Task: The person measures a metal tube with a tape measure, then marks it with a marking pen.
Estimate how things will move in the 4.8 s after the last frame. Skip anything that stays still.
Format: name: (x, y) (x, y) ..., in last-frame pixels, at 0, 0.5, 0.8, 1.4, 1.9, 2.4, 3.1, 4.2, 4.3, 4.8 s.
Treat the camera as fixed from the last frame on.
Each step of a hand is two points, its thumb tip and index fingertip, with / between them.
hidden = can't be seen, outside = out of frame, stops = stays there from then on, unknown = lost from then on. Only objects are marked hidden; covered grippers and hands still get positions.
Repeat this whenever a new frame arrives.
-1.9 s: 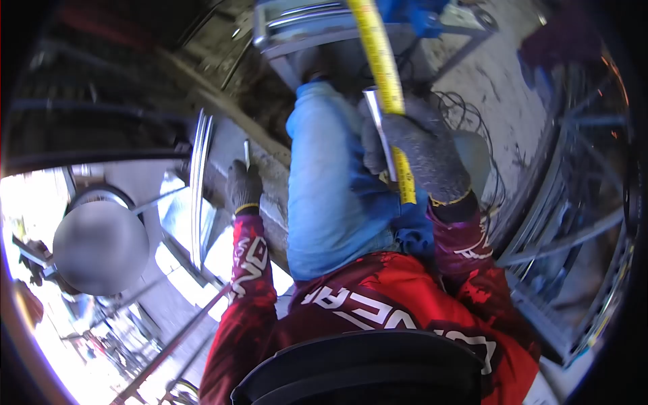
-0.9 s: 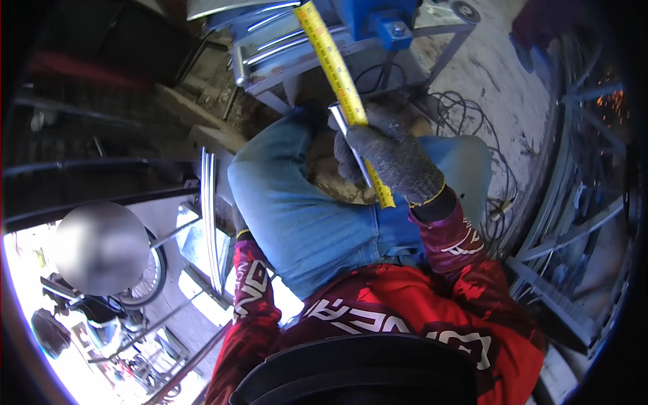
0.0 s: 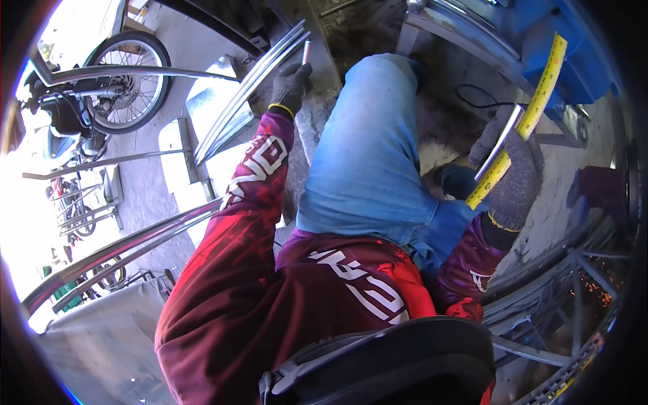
yellow measuring tape strip: (529, 122) (527, 120) (527, 122) (530, 89) (515, 96) (509, 96) (507, 93) stops
short shiny metal tube: (499, 143) (498, 142) (498, 144) (510, 116) (495, 125) (490, 129) (486, 124) stops
white and red marker pen: (306, 55) (288, 47) (275, 56) outside (429, 67) (445, 63) (420, 61) (454, 114) stops
left hand: (308, 67)/(311, 69) (298, 56)/(300, 59) (288, 59)/(290, 63) (370, 3)/(376, 3) (457, 83)/(445, 63) (474, 93)/(465, 73) (453, 82)/(443, 63) (490, 118)/(483, 98) (490, 119)/(482, 97) (490, 115)/(494, 89)
right hand: (514, 130)/(499, 112) (512, 130)/(497, 112) (512, 134)/(497, 114) (520, 104)/(510, 96) (502, 117)/(495, 116) (498, 116)/(491, 123) (494, 114)/(487, 113) (481, 122)/(480, 118) (484, 122)/(482, 119) (487, 119)/(486, 118)

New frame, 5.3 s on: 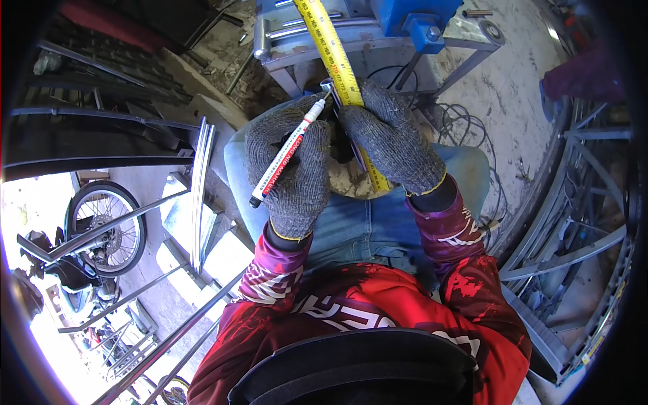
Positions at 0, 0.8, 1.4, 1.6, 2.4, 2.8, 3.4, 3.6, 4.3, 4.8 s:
yellow measuring tape strip: (345, 85) (347, 85) (346, 86) (345, 86) (346, 86) (347, 84) (372, 94) (375, 84) (383, 82) (382, 82)
short shiny metal tube: (345, 125) (346, 124) (346, 124) (345, 125) (346, 125) (346, 123) (358, 126) (364, 123) (371, 120) (371, 121)
white and red marker pen: (289, 150) (291, 148) (288, 149) (289, 148) (289, 148) (257, 141) (141, 189) (174, 164) (220, 134) (223, 140)
left hand: (324, 126)/(304, 117) (322, 126)/(309, 105) (317, 126)/(304, 105) (319, 126)/(307, 105) (320, 125)/(307, 104) (276, 121)/(274, 115) (184, 130)/(195, 131) (212, 145)/(215, 157) (237, 137)/(234, 150) (240, 144)/(235, 156)
right hand: (343, 123)/(345, 121) (346, 111)/(346, 110) (348, 116)/(348, 115) (346, 119)/(348, 118) (345, 118)/(346, 115) (346, 117)/(349, 110) (361, 108)/(345, 103) (364, 103)/(349, 94) (377, 101)/(357, 95) (377, 102)/(357, 97)

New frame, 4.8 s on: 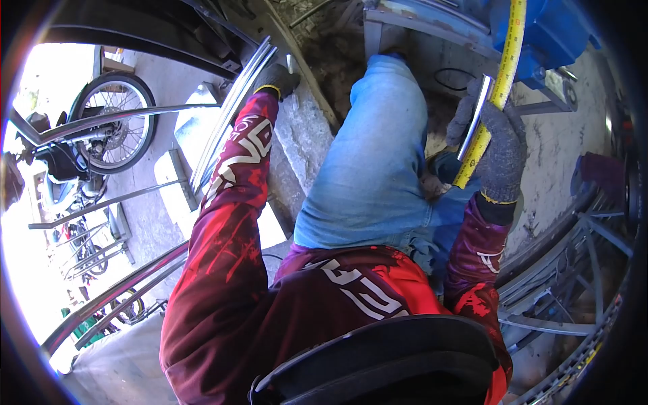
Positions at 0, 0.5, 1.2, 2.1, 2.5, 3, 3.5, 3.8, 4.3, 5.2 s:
yellow measuring tape strip: (501, 91) (492, 92) (487, 84) (523, 80) (428, 106) (424, 93) (422, 89) (425, 89) (440, 114) (449, 140)
short shiny metal tube: (475, 118) (469, 116) (465, 115) (425, 50) (432, 92) (445, 103) (443, 113) (439, 125) (438, 158) (427, 150)
white and red marker pen: (290, 65) (304, 79) (304, 79) hidden hidden hidden hidden hidden hidden hidden
left hand: (298, 78)/(286, 87) (299, 72)/(282, 76) (470, 107)/(477, 93) (428, 63)/(432, 58) (420, 110)/(421, 96) (434, 124)/(433, 115) (439, 106)/(437, 114) (446, 118)/(439, 111) (451, 139)/(448, 151) (451, 144)/(442, 142)
right hand: (492, 106)/(470, 90) (482, 104)/(465, 88) (473, 105)/(474, 88) (512, 109)/(500, 93) (464, 130)/(462, 121) (460, 127)/(466, 111) (455, 131)/(463, 121) (456, 132)/(461, 124) (459, 155)/(463, 108) (439, 154)/(449, 122)

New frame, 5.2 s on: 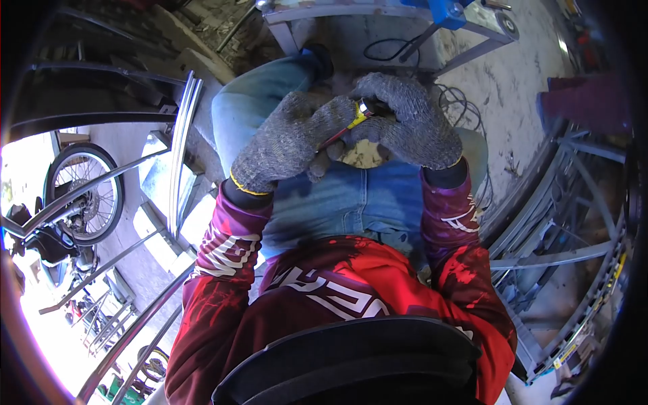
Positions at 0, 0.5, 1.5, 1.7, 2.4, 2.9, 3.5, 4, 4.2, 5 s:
yellow measuring tape strip: (359, 114) (355, 111) (355, 104) (355, 105) (349, 91) (345, 89) (338, 96) (338, 97) (339, 93) (386, 109)
short shiny metal tube: (338, 134) (338, 120) (332, 119) (332, 120) (330, 106) (340, 94) (336, 99) (333, 103) (334, 99) (373, 126)
left hand: (352, 120)/(352, 120) (346, 137)/(340, 122) (351, 124)/(328, 108) (347, 126)/(337, 106) (345, 111)/(337, 90) (352, 102)/(349, 87) (341, 106)/(343, 95) (344, 103)/(343, 96) (345, 99)/(342, 89) (384, 137)/(377, 103)
right hand: (357, 132)/(357, 97) (357, 129)/(356, 101) (355, 119)/(354, 94) (357, 121)/(355, 96) (363, 97)/(358, 79) (363, 97)/(362, 83) (357, 99)/(361, 98) (354, 104)/(358, 98) (355, 97)/(357, 92) (380, 110)/(377, 90)

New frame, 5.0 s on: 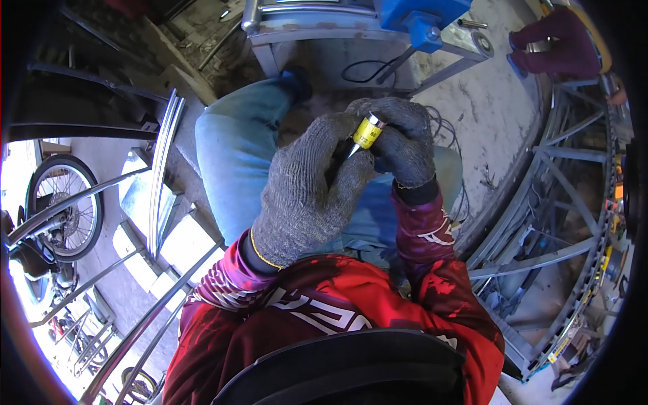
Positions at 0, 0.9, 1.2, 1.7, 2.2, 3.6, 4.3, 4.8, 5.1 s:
yellow measuring tape strip: (368, 133) (365, 122) (366, 122) (368, 119) (364, 122) stops
short shiny metal tube: (355, 149) (363, 125) (364, 125) (366, 123) (357, 131) (361, 127) (353, 135) stops
left hand: (366, 159)/(359, 127) (361, 142)/(357, 115) (361, 145)/(358, 118) (365, 141)/(363, 112) (358, 138)/(357, 112) (361, 141)/(361, 112) (357, 142)/(357, 118) (357, 142)/(358, 120) (360, 147)/(360, 118)

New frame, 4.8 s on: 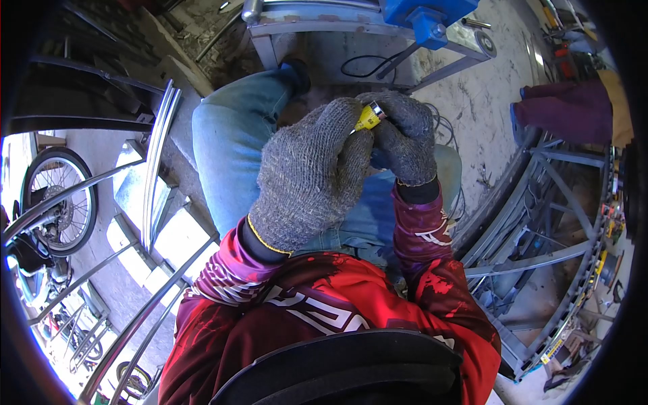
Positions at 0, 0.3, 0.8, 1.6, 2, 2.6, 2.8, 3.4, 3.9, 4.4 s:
yellow measuring tape strip: (368, 118) (367, 118) (358, 113) (344, 110) (349, 110) (361, 118) (380, 102) (356, 113) (354, 114) (338, 114)
short shiny metal tube: (358, 128) (359, 127) (350, 120) (338, 116) (343, 117) (352, 130) (359, 138) (337, 147) (335, 147) (325, 142)
white and red marker pen: hidden hidden hidden hidden hidden (191, 123) (191, 123) (206, 113) (177, 93) (229, 99)
left hand: (360, 137)/(362, 114) (363, 142)/(364, 112) (357, 132)/(358, 114) (341, 125)/(343, 112) (348, 125)/(345, 112) (348, 138)/(341, 126) (218, 122)/(218, 117) (209, 113)/(197, 117) (184, 98)/(179, 101) (250, 98)/(245, 88)
right hand: (367, 123)/(359, 101) (367, 122)/(358, 101) (366, 120)/(362, 107) (361, 117)/(364, 114) (361, 114)/(358, 111) (371, 116)/(361, 103) (380, 104)/(374, 97) (363, 116)/(360, 112) (360, 118)/(359, 114) (349, 116)/(348, 111)

